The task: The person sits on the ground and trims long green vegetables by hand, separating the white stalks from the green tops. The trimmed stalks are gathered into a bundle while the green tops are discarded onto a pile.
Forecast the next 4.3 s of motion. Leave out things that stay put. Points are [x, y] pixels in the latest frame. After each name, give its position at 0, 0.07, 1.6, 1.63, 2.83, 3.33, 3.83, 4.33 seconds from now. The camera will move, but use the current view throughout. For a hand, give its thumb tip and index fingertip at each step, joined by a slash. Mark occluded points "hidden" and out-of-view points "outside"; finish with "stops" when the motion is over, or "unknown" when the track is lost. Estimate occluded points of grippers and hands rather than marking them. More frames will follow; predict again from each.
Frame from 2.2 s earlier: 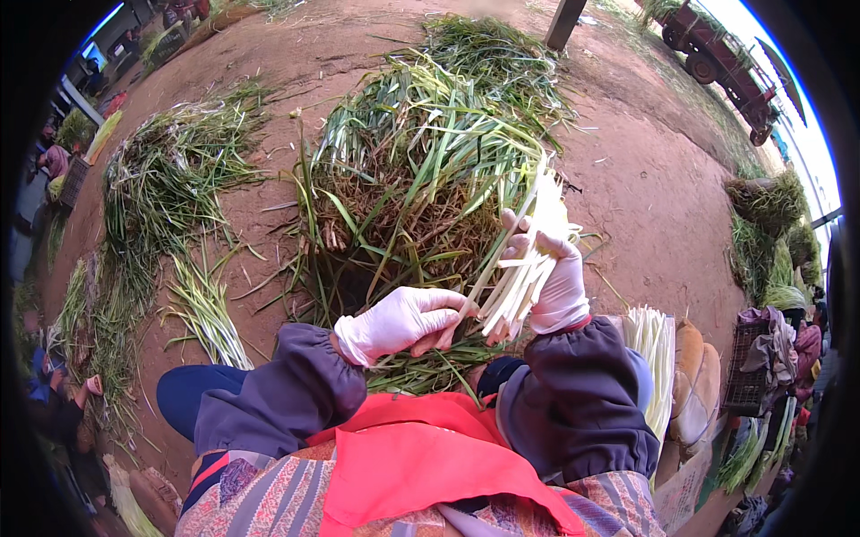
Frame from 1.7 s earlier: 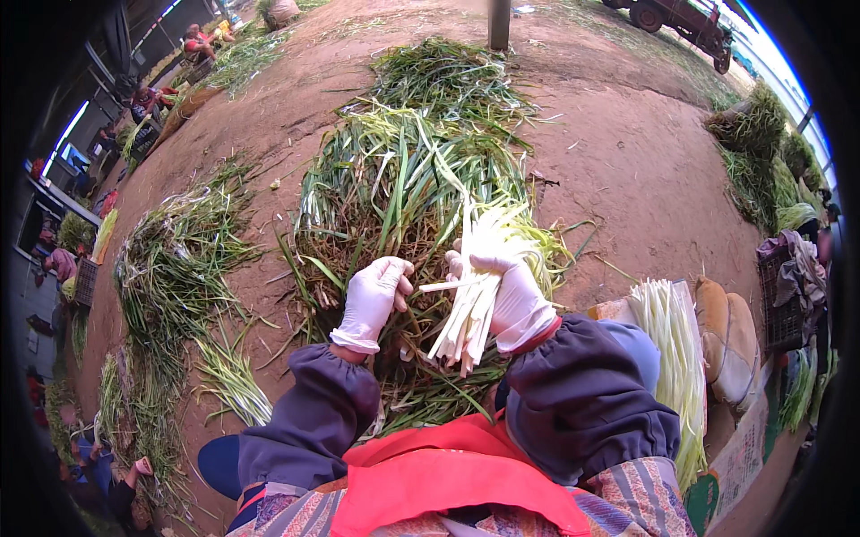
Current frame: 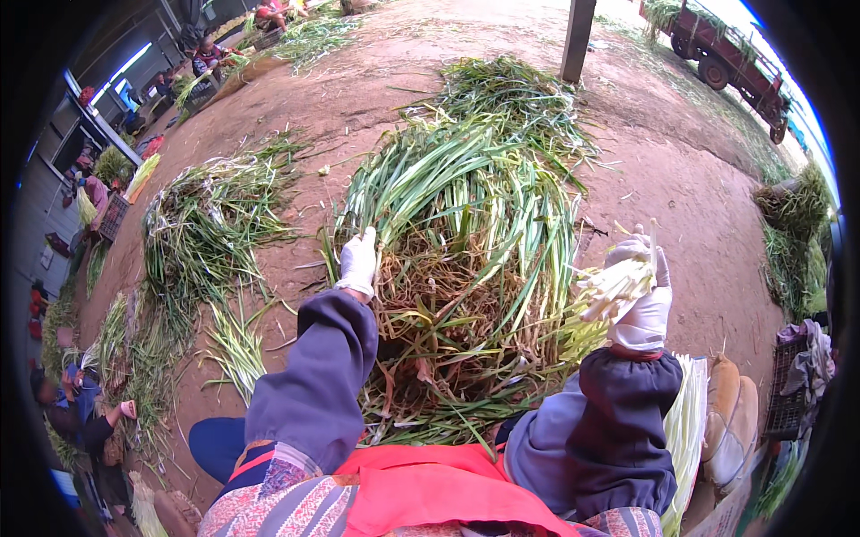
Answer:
bundle of trimmed white stalks: [613, 290] [612, 291] [482, 311] [481, 311] [488, 313] [518, 324] [518, 317] [470, 352]
long leafy green stalk: [383, 215] [380, 213] [442, 293] [441, 292] [418, 289] [330, 241] [363, 228] [430, 278]
left hand: [371, 224]/[373, 240] [365, 223]/[368, 238] [426, 301]/[438, 302] [429, 301]/[441, 302] [411, 274]/[427, 281] [288, 191]/[302, 195] [360, 220]/[379, 227] [444, 292]/[441, 298]
right hand: [658, 249]/[640, 231] [663, 249]/[645, 238] [467, 313]/[451, 303] [466, 315]/[450, 304] [474, 316]/[455, 305] [512, 326]/[494, 318] [501, 340]/[491, 323] [453, 374]/[430, 367]

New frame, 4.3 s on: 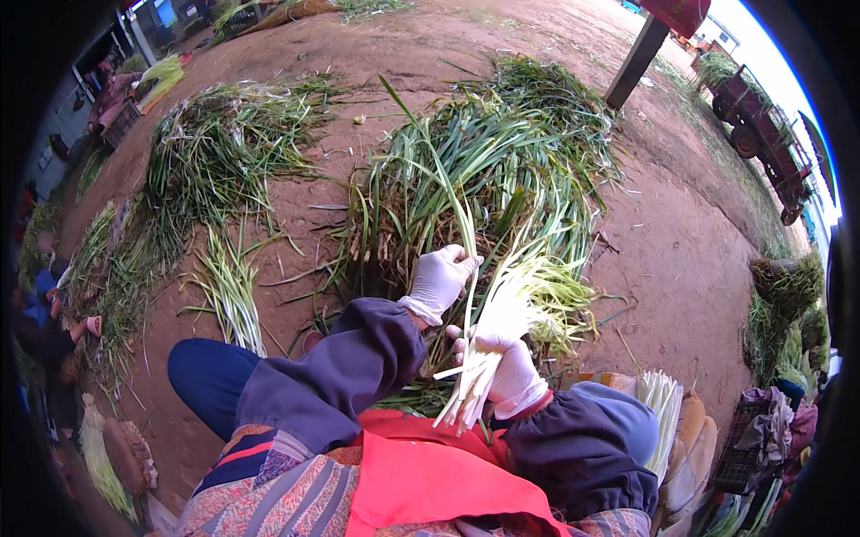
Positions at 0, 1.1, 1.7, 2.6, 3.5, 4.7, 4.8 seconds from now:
bundle of trimmed white stalks: [500, 322] [528, 322] [647, 289] [607, 274] [670, 290] stops
long leafy green stalk: [469, 244] [469, 266] hidden hidden hidden hidden hidden
leafy stalk with brown root: hidden hidden [451, 180] [410, 209] [433, 165] hidden hidden
left hand: [480, 260]/[474, 266] [416, 314]/[420, 315] [452, 201]/[443, 188] [410, 193]/[413, 188] [454, 148]/[459, 142] [519, 286]/[525, 273] [532, 294]/[534, 286]
right hand: [481, 340]/[455, 330] [516, 328]/[499, 312] [685, 274]/[665, 252] [641, 249]/[634, 237] [712, 285]/[701, 252] [724, 288]/[710, 270] [723, 288]/[708, 269]

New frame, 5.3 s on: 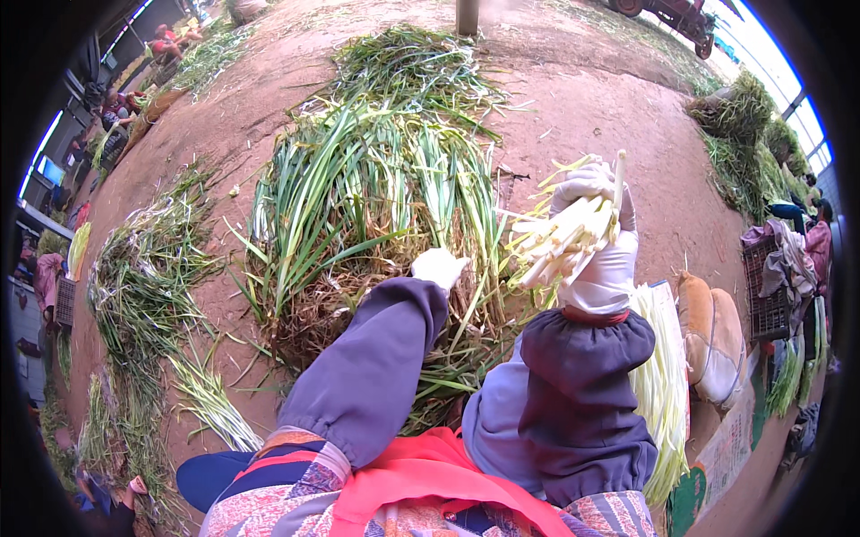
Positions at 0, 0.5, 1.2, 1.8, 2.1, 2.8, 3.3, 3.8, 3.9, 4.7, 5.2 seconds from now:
bundle of trimmed white stalks: [570, 235] [508, 261] [423, 301] [418, 300] [433, 294] [455, 280] [494, 241] [459, 259] [454, 259] [438, 278] [451, 276]
long leafy green stalk: [441, 242] [349, 238] [370, 312] [371, 299] [387, 348] [414, 329] [421, 307] [394, 267] [393, 264] [373, 278] [379, 292]
left hand: [461, 260]/[446, 264] [354, 274]/[353, 267] [366, 374]/[363, 367] [371, 287]/[374, 288] [347, 367]/[360, 370] [355, 296]/[379, 291] [326, 422]/[336, 418] [391, 308]/[370, 267] [380, 294]/[369, 269] [351, 291]/[344, 272] [266, 349]/[267, 329]
right hand: [641, 190]/[612, 176] [531, 216]/[517, 202] [398, 303]/[388, 292] [400, 313]/[387, 302] [421, 303]/[402, 287] [449, 259]/[432, 245] [497, 201]/[482, 192] [457, 216]/[436, 212] [451, 217]/[429, 214] [436, 233]/[417, 228] [451, 228]/[430, 224]

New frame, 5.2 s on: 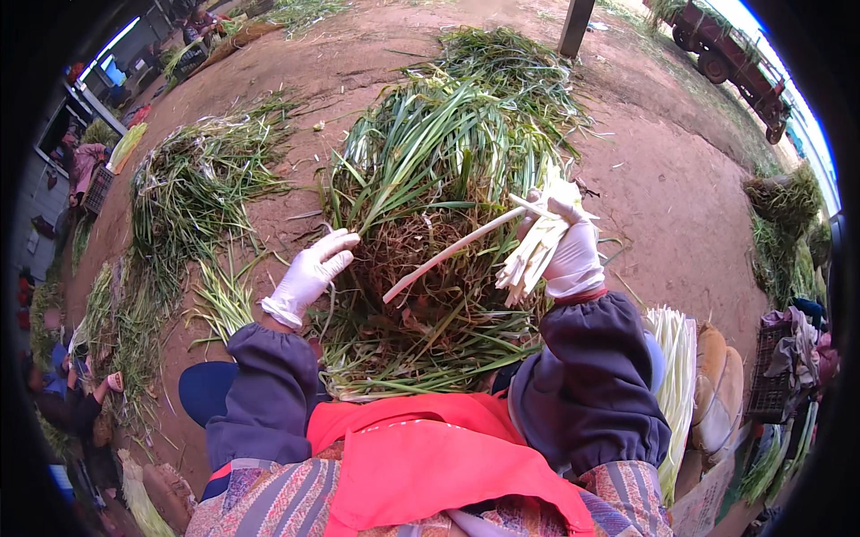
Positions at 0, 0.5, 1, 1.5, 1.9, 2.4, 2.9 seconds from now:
bundle of trimmed white stalks: [543, 239] [504, 255] [485, 269] [478, 263] stops
long leafy green stalk: [477, 235] [470, 262] hidden hidden hidden hidden hidden
thin pale stalk strip: hidden hidden hidden [441, 263] [353, 312] hidden hidden
left hand: [340, 260]/[345, 243] [450, 288]/[453, 291] [505, 246]/[495, 232] [429, 251]/[432, 256] [260, 248]/[276, 268] [437, 313]/[434, 303] [456, 279]/[453, 280]
right hand: [556, 199]/[537, 192] [490, 253]/[475, 234] [440, 290]/[441, 290] [464, 264]/[443, 253] [473, 254]/[457, 237] [456, 260]/[448, 262] [461, 262]/[450, 264]

